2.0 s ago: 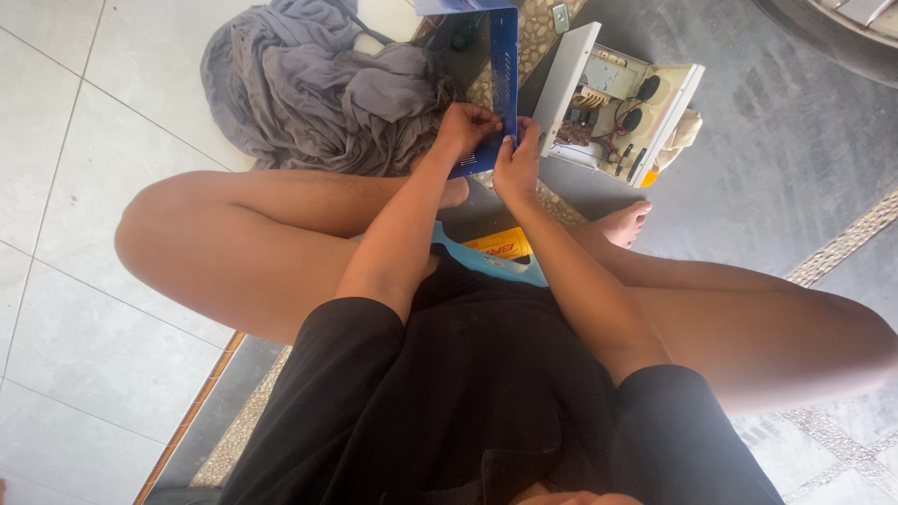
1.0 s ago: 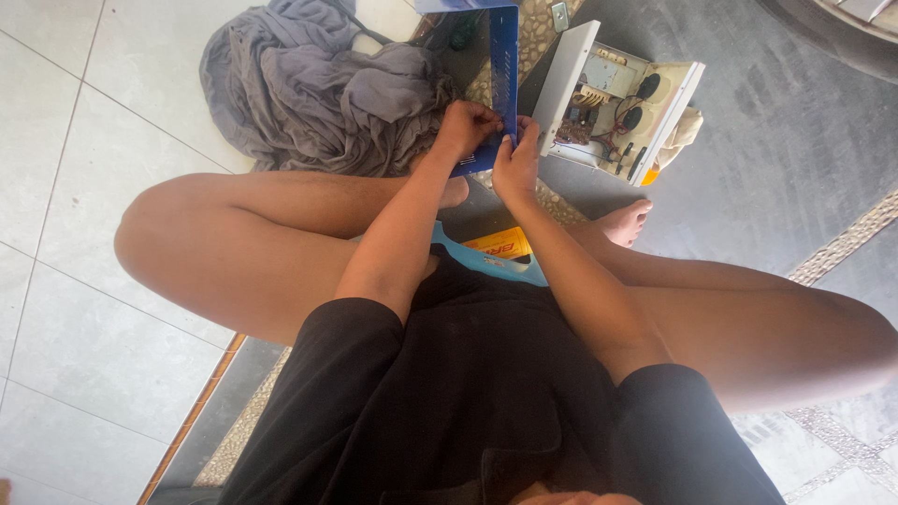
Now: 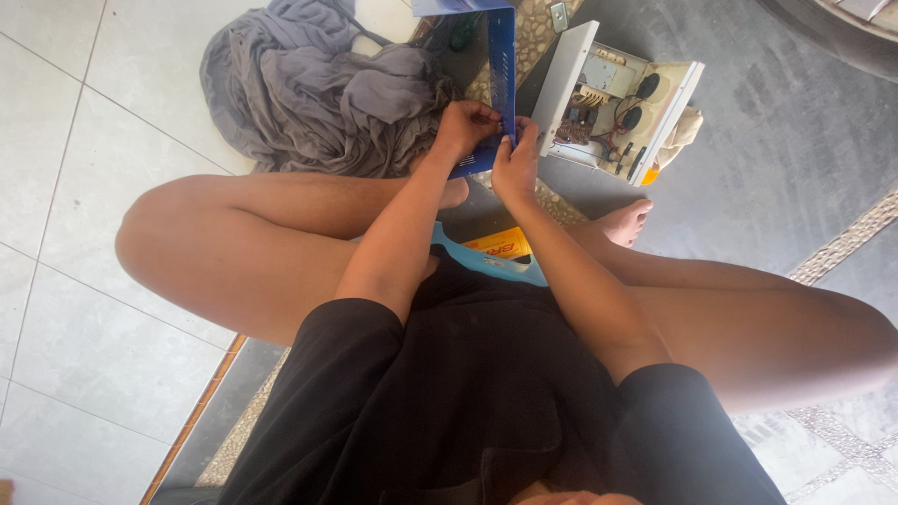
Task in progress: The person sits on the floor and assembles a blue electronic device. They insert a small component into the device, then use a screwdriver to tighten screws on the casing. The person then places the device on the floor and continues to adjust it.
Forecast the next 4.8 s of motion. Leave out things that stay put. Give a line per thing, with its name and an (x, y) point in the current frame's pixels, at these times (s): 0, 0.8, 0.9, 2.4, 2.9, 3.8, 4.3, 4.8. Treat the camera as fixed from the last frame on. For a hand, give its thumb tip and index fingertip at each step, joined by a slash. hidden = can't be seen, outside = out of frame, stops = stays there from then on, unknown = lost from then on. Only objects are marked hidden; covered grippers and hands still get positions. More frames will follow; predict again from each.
left hand: (498, 127)/(498, 118) (492, 124)/(489, 130) (494, 122)/(489, 132) (491, 125)/(491, 126) (492, 123)/(491, 126) (513, 121)/(502, 131) (500, 116)/(491, 131) (507, 117)/(491, 137)
right hand: (508, 137)/(516, 120) (507, 138)/(515, 121) (507, 138)/(514, 121) (506, 136)/(514, 120) (506, 136)/(514, 119) (489, 137)/(509, 117) (483, 146)/(505, 119) (566, 92)/(564, 71)

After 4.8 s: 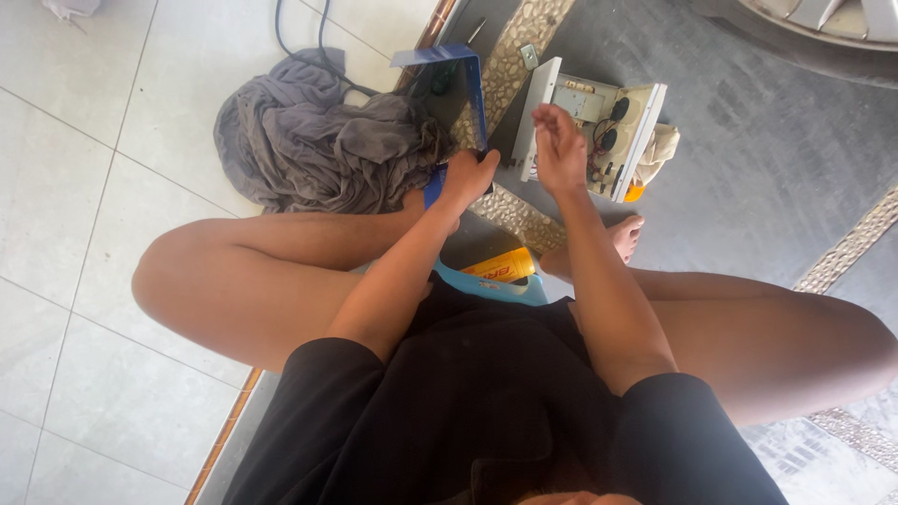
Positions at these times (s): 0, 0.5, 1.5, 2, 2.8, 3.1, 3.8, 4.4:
blue metal device cover: (476, 111) (472, 98) (481, 95) (495, 99) (498, 102) (499, 104) (494, 104) (508, 109)
small silver metal bracket: (529, 56) (529, 56) hidden hidden hidden hidden (534, 94) (552, 105)
left hand: (495, 153)/(484, 173) (489, 149)/(485, 167) (495, 156)/(492, 168) (507, 163)/(501, 161) (508, 163)/(494, 153) (506, 166)/(495, 154) (506, 156)/(489, 125) (502, 153)/(493, 134)
right hand: (544, 126)/(541, 107) (517, 104)/(535, 85) (536, 63)/(545, 52) (501, 108)/(500, 94) (498, 96)/(510, 93) (498, 100)/(505, 96) (544, 74)/(537, 80) (562, 86)/(558, 90)

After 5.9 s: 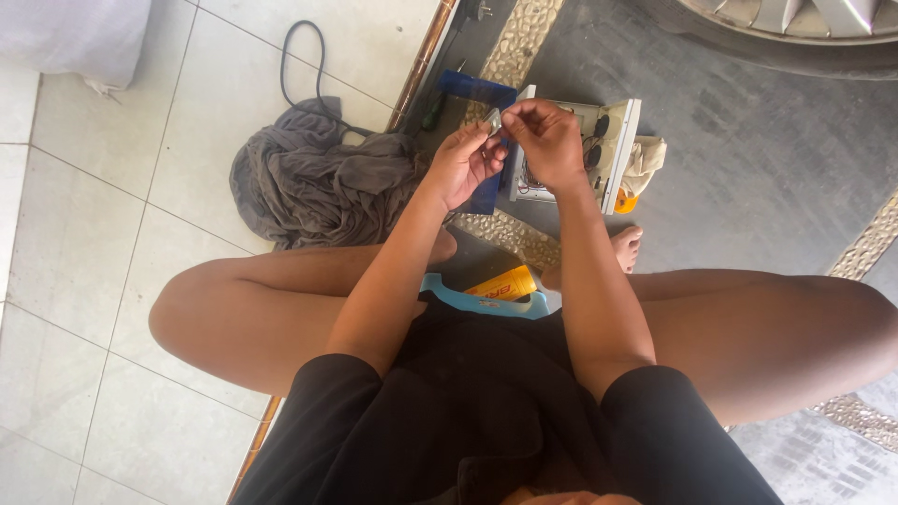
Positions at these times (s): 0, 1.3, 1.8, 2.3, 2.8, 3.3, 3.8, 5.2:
blue metal device cover: (487, 185) (487, 185) (487, 185) (497, 137) (485, 130) stops
small silver metal bracket: (494, 121) (484, 116) (491, 110) (544, 93) (504, 120) (494, 126) (496, 125) (497, 119)
left hand: (484, 127)/(489, 134) (476, 121)/(478, 121) (481, 124)/(489, 124) (507, 152)/(476, 129) (482, 160)/(475, 139) (481, 158)/(472, 137) (482, 155)/(473, 129) (481, 157)/(480, 152)
right hand: (509, 120)/(507, 119) (496, 114)/(487, 122) (495, 123)/(494, 120) (546, 102)/(542, 100) (511, 121)/(506, 128) (496, 126)/(497, 133) (498, 125)/(495, 131) (497, 125)/(496, 121)

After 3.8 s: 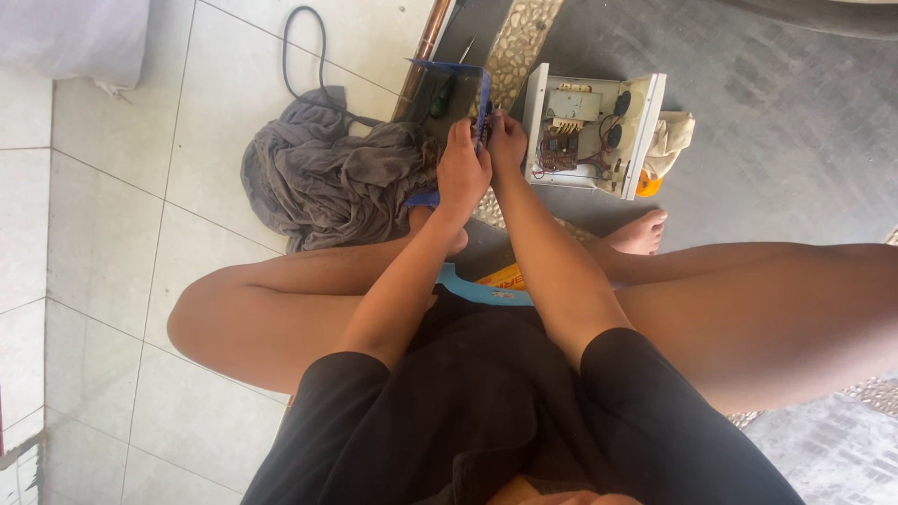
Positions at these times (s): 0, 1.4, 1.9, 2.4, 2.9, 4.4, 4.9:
small silver metal bracket: (498, 111) (495, 107) (492, 108) (496, 109) (497, 103) (491, 92) (489, 88)
left hand: (481, 146)/(470, 120) (481, 148)/(480, 143) (480, 149)/(481, 140) (482, 150)/(484, 136) (478, 148)/(464, 116) (473, 144)/(470, 120) (473, 145)/(471, 119)
right hand: (500, 111)/(498, 117) (496, 113)/(495, 109) (493, 117)/(493, 111) (494, 118)/(495, 111) (497, 109)/(496, 108) (493, 101)/(490, 98) (491, 97)/(489, 93)

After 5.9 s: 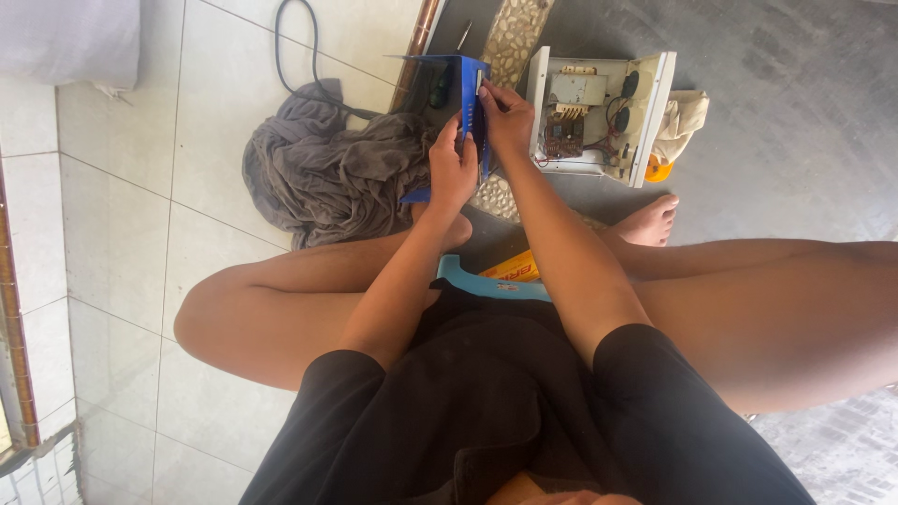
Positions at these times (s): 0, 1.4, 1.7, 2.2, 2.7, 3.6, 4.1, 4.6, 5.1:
blue metal device cover: (471, 115) (477, 122) (479, 120) (485, 121) (491, 110) (480, 115) (484, 112) (475, 107) (469, 122)
left hand: (469, 136)/(465, 110) (477, 141)/(472, 110) (479, 142)/(475, 109) (488, 147)/(479, 106) (487, 151)/(483, 102) (378, 11)/outside outside (421, 78)/(423, 73) (476, 82)/(476, 78)
right hand: (480, 90)/(482, 80) (490, 100)/(487, 85) (492, 96)/(489, 87) (498, 91)/(494, 87) (505, 83)/(491, 82) (487, 86)/(481, 87) (491, 85)/(490, 79) (487, 82)/(476, 84) (478, 95)/(467, 89)

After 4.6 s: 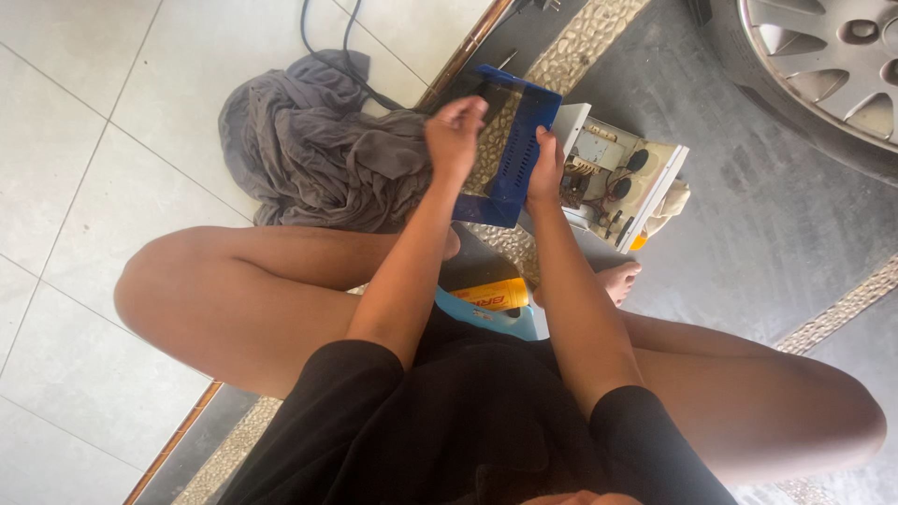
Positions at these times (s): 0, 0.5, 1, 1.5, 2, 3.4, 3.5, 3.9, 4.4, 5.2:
left hand: (481, 104)/(482, 99) (518, 122)/(517, 118) (518, 123)/(518, 117) (519, 124)/(520, 117) (519, 124)/(518, 115) (517, 124)/(516, 121) (519, 126)/(520, 118) (521, 119)/(521, 125) (521, 118)/(520, 124) (518, 124)/(520, 109)

